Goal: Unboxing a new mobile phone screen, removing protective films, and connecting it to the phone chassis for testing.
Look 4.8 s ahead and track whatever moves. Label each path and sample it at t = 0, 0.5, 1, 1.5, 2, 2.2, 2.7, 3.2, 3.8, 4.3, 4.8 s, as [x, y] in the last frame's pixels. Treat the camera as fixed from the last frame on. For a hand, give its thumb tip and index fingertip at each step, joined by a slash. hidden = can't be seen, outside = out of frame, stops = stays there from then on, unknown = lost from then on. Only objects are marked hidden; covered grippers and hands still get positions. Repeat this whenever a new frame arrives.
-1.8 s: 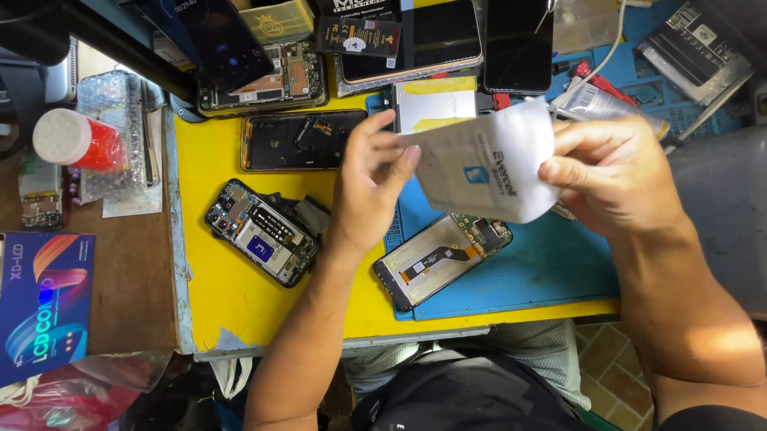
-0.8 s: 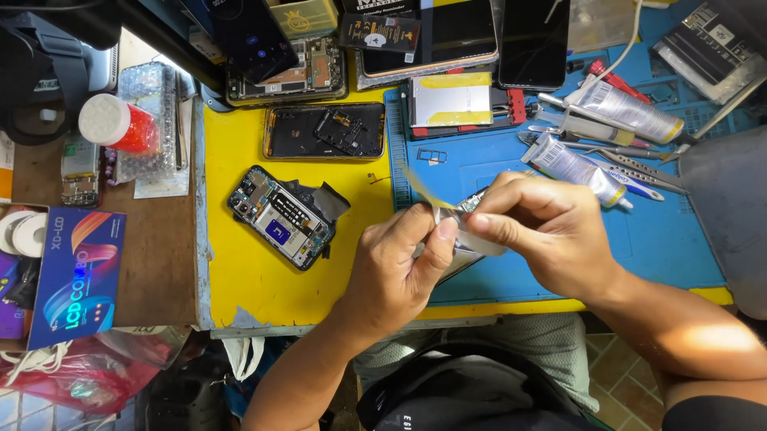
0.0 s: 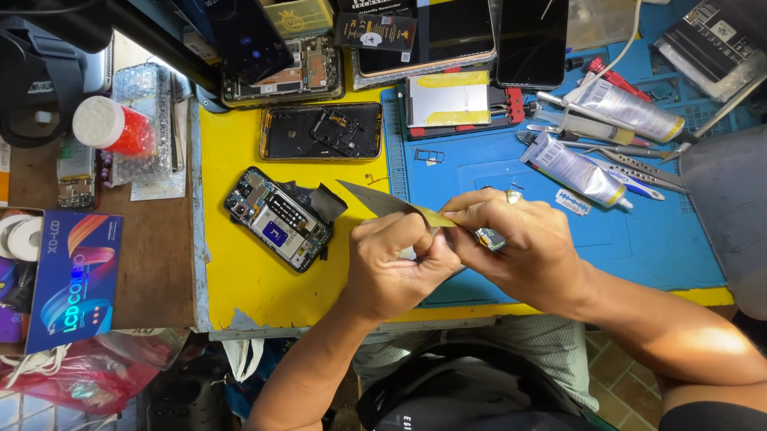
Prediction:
white Evercell battery pouch: [401, 210] [398, 203] [389, 214] [388, 213] [398, 205] [421, 194] [416, 174] [394, 175] [414, 169] [416, 172] [410, 139]
left hand: [436, 231]/[420, 264] [438, 225]/[415, 245] [437, 238]/[431, 240] [443, 230]/[438, 245] [445, 214]/[433, 239] [466, 224]/[455, 253] [416, 224]/[339, 92] [338, 181]/[297, 91] [338, 127]/[366, 138] [332, 140]/[355, 146] [379, 138]/[359, 127]
right hand: [453, 224]/[456, 228] [443, 230]/[446, 228] [444, 238]/[444, 241] [457, 225]/[443, 219] [466, 200]/[456, 213] [461, 218]/[451, 211] [466, 203]/[457, 195] [459, 196]/[439, 194] [457, 186]/[450, 170] [452, 182]/[439, 168] [516, 110]/[523, 107]

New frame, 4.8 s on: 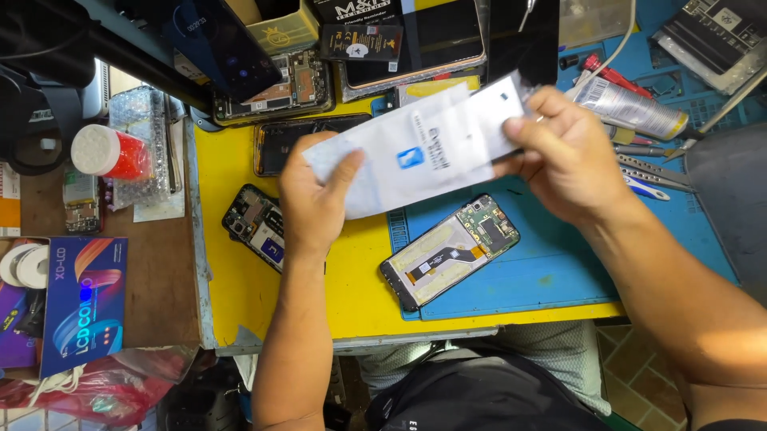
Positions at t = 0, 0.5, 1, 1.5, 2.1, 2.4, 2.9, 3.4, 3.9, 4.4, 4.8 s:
white Evercell battery pouch: [398, 156] [469, 31] hidden hidden hidden hidden hidden hidden hidden hidden hidden
black Infinix phone with open back: [449, 253] [449, 253] [458, 242] [448, 234] [447, 146] [447, 146] [439, 149] [439, 167] [444, 176] [449, 178] [452, 178]
grey replacement phone battery: [491, 120] [654, 52] [519, 106] [527, 125] [463, 181] [460, 182] [450, 182] [446, 198] [448, 209] [454, 212] [455, 212]
left hand: [366, 157]/[346, 145] [442, 13]/[426, 1] [470, 274]/[434, 223] [448, 223]/[447, 234] [432, 182]/[448, 164] [445, 196]/[450, 164] [435, 189]/[440, 160] [428, 192]/[436, 162] [430, 194]/[440, 181] [441, 205]/[446, 186] [441, 205]/[446, 181]
right hand: [503, 122]/[511, 117] [723, 4]/[735, 11] [543, 105]/[543, 62] [554, 112]/[553, 70] [483, 172]/[488, 130] [476, 177]/[485, 132] [482, 179]/[494, 131] [476, 195]/[476, 169] [470, 199]/[459, 160] [464, 189]/[472, 179] [467, 190]/[495, 159]

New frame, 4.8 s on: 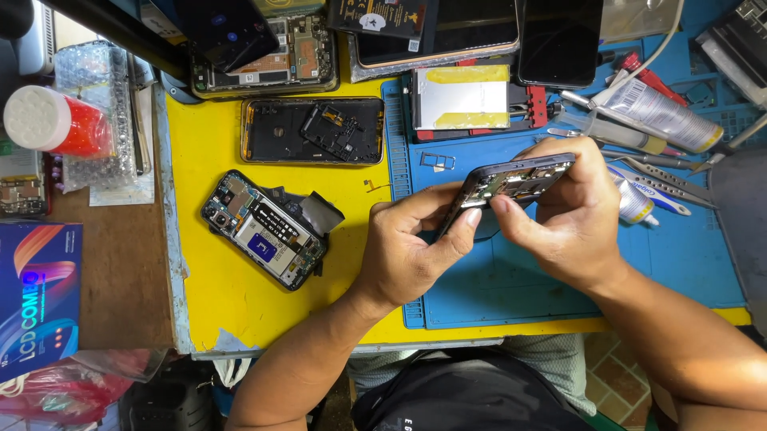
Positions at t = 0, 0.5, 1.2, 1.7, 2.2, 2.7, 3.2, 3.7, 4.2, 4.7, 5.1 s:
black Infinix phone with open back: [497, 192] [494, 193] [498, 201] [499, 197] [487, 188] [485, 192] [466, 173] [445, 186] [450, 204] stops
left hand: [474, 217]/[479, 189] [474, 218]/[477, 193] [482, 225]/[480, 206] [479, 223]/[486, 201] [460, 203]/[468, 194] [471, 199]/[475, 184] [418, 172]/[446, 139] [470, 185]/[454, 151] [473, 208]/[458, 191] [471, 206]/[465, 189] [481, 191]/[471, 173]
right hand: [497, 199]/[534, 166] [499, 210]/[525, 172] [494, 216]/[518, 196] [494, 210]/[511, 190] [486, 202]/[496, 176] [481, 207]/[489, 182] [491, 200]/[475, 175] [496, 214]/[492, 211] [490, 234]/[487, 227] [487, 233]/[488, 227] [485, 229]/[486, 223]

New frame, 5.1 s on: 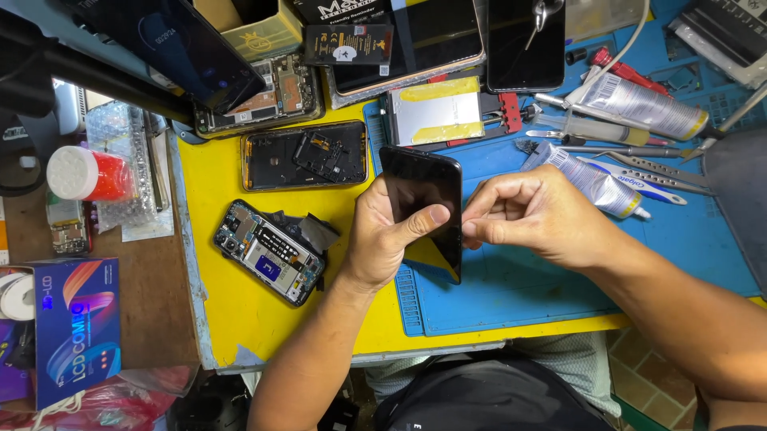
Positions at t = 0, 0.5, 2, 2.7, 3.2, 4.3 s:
black Infinix phone with open back: [424, 212] [424, 210] [426, 212] [440, 210] [443, 209] [448, 169]
left hand: [449, 201]/[440, 185] [450, 204]/[438, 188] [453, 201]/[439, 179] [456, 207]/[439, 183] [454, 203]/[438, 180] [398, 175]/[416, 203]
right hand: [462, 236]/[462, 230] [463, 232]/[463, 226] [469, 230]/[467, 224] [484, 219]/[476, 217] [486, 212]/[475, 208] [477, 192]/[481, 163]

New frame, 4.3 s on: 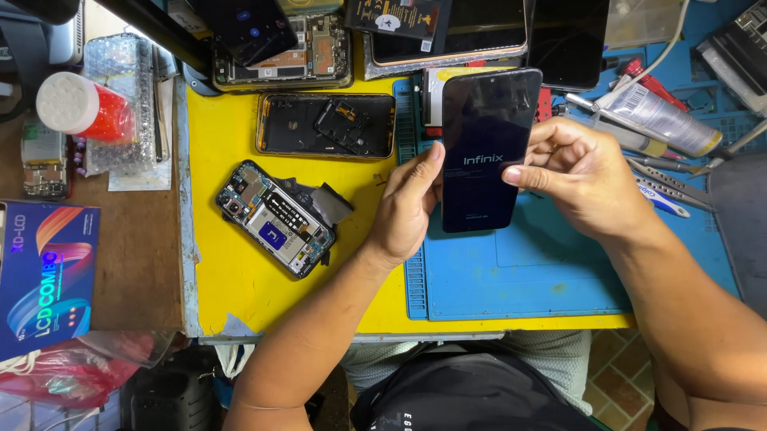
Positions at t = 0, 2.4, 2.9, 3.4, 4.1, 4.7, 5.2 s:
black Infinix phone with open back: [487, 151] [445, 130] [416, 114] [426, 117] [420, 113] [437, 123] [434, 122]
black iPhone with lit screen: hidden [719, 19] outside outside outside outside outside
left hand: [439, 150]/[453, 180] [431, 151]/[443, 134] [407, 137]/[399, 154] [415, 138]/[419, 139] [410, 136]/[417, 129] [426, 143]/[435, 132] [424, 141]/[430, 136]
right hand: [509, 179]/[517, 151] [648, 86]/outside unknown

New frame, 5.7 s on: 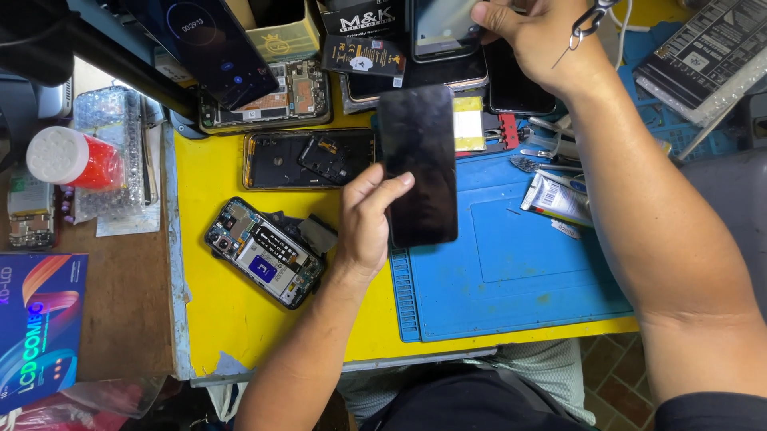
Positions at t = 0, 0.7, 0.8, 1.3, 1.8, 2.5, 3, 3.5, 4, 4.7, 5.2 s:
black Infinix phone with open back: [418, 166] [470, 220] [470, 220] [468, 219] [468, 219] [468, 217] [468, 217] [468, 215] [468, 211] [451, 169] [435, 180]
black iPhone with lit screen: [448, 19] [451, 38] stops
left hand: [410, 179]/[416, 173] [454, 224]/[454, 234] [454, 224]/[455, 232] [455, 222]/[456, 232] [456, 223]/[460, 229] [455, 222]/[459, 225] [455, 221]/[463, 220] [456, 220]/[464, 219] [456, 217]/[459, 220] [436, 192]/[440, 192] [437, 178]/[440, 171]
right hand: [478, 7]/outside [475, 47]/[489, 45] [473, 46]/[478, 43] [466, 53]/[483, 31] [451, 73]/[481, 24] [475, 53]/[481, 31] [471, 60]/[468, 28] [480, 39]/[486, 22] [534, 31]/[530, 22] [495, 165]/[487, 151] [473, 185]/[464, 169]

